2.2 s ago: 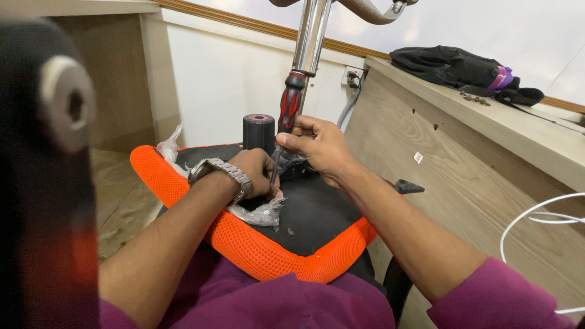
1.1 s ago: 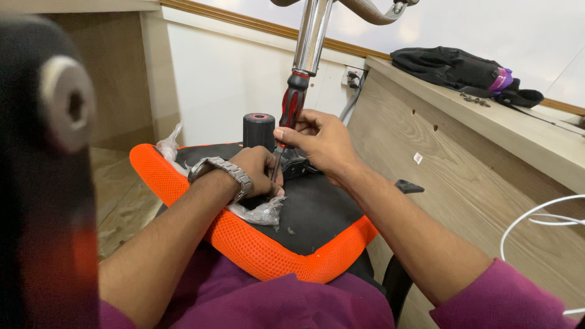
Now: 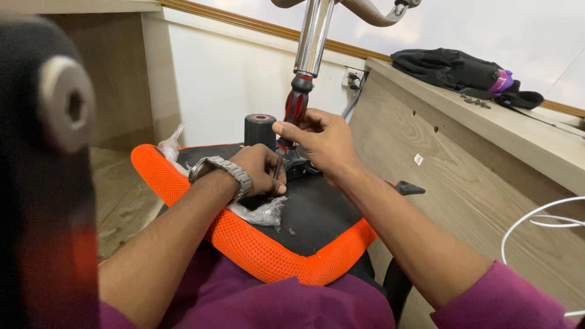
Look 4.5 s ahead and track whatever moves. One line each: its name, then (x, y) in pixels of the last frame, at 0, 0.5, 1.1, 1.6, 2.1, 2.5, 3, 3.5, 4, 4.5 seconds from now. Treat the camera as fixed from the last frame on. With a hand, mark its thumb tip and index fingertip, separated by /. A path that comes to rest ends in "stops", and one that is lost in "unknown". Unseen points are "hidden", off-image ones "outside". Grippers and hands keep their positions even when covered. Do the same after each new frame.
right hand: (279, 129)/(287, 130) (284, 127)/(292, 125) (285, 122)/(289, 120) (282, 122)/(295, 115) (283, 126)/(293, 118) (285, 124)/(284, 107) (285, 128)/(282, 105) (289, 126)/(286, 111) (289, 127)/(297, 122) (282, 123)/(294, 112)

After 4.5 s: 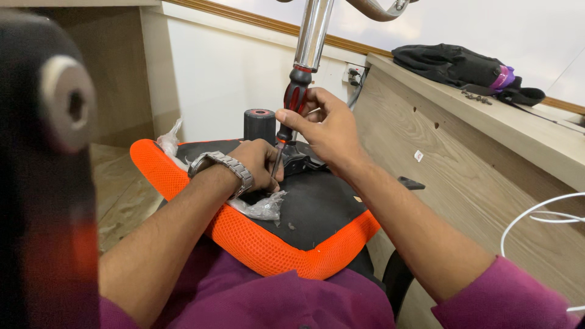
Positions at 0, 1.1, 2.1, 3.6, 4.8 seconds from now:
right hand: (281, 116)/(294, 105) (289, 117)/(298, 111) (287, 113)/(295, 107) (289, 115)/(291, 92) (296, 104)/(300, 73)

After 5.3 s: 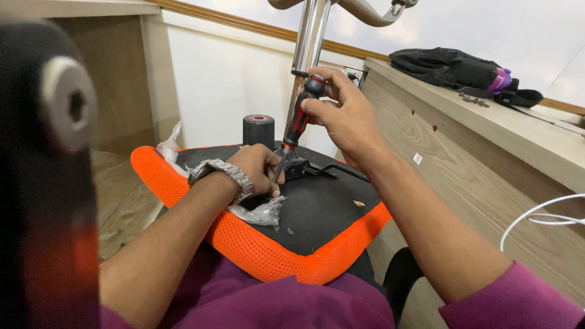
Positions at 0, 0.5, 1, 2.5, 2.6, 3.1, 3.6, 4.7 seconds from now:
left hand: (277, 194)/(277, 185) (273, 193)/(264, 186) (273, 197)/(269, 188) (276, 196)/(275, 184) (276, 196)/(274, 185) (277, 197)/(275, 186) (276, 198)/(274, 187) (279, 194)/(276, 181)
right hand: (304, 102)/(307, 71) (308, 98)/(319, 75) (301, 95)/(304, 67) (296, 109)/(316, 77) (296, 111)/(314, 74) (294, 111)/(312, 69) (297, 112)/(308, 68) (283, 122)/(295, 112)

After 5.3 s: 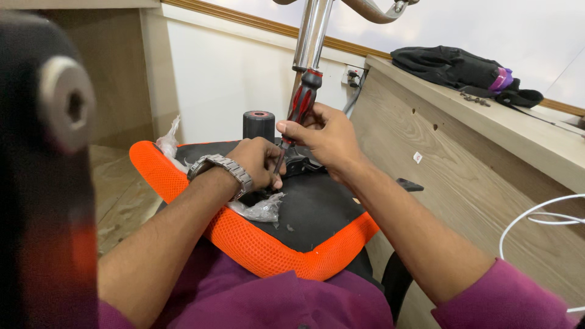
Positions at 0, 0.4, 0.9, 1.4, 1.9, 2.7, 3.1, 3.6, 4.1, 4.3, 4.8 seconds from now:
right hand: (283, 128)/(292, 123) (282, 128)/(288, 122) (287, 130)/(290, 115) (289, 130)/(290, 109) (287, 130)/(288, 110) (284, 129)/(289, 122) (286, 135)/(283, 115) (291, 129)/(289, 113) (293, 128)/(291, 108) (294, 130)/(292, 109) (287, 135)/(281, 110)

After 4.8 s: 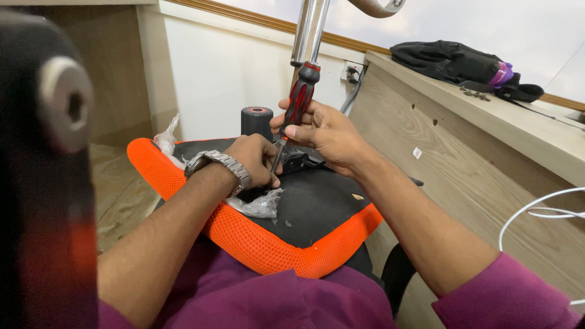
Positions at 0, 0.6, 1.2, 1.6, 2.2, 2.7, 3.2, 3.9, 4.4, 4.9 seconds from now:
left hand: (277, 186)/(273, 173) (282, 173)/(280, 165) (278, 166)/(280, 167) (278, 176)/(276, 168) (280, 167)/(282, 161) (280, 168)/(283, 165) (280, 166)/(280, 167) (280, 168)/(277, 170) (279, 170)/(273, 169) (279, 180)/(275, 175)
right hand: (286, 130)/(279, 104) (287, 119)/(284, 105) (291, 122)/(285, 105) (287, 114)/(287, 97) stops

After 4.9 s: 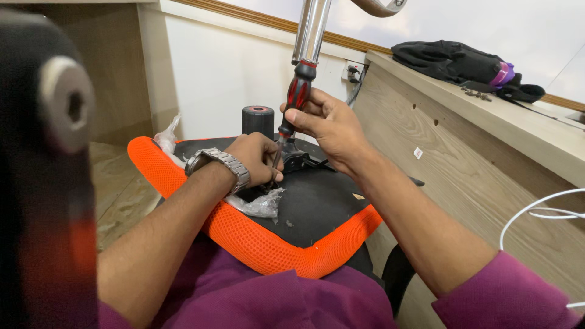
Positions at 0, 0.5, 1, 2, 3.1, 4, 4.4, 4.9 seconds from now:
right hand: (287, 113)/(287, 100) (285, 111)/(287, 102) (282, 117)/(284, 112) (292, 113)/(287, 104) (292, 113)/(287, 105) (286, 113)/(289, 100) (280, 114)/(288, 107) (287, 111)/(284, 99)

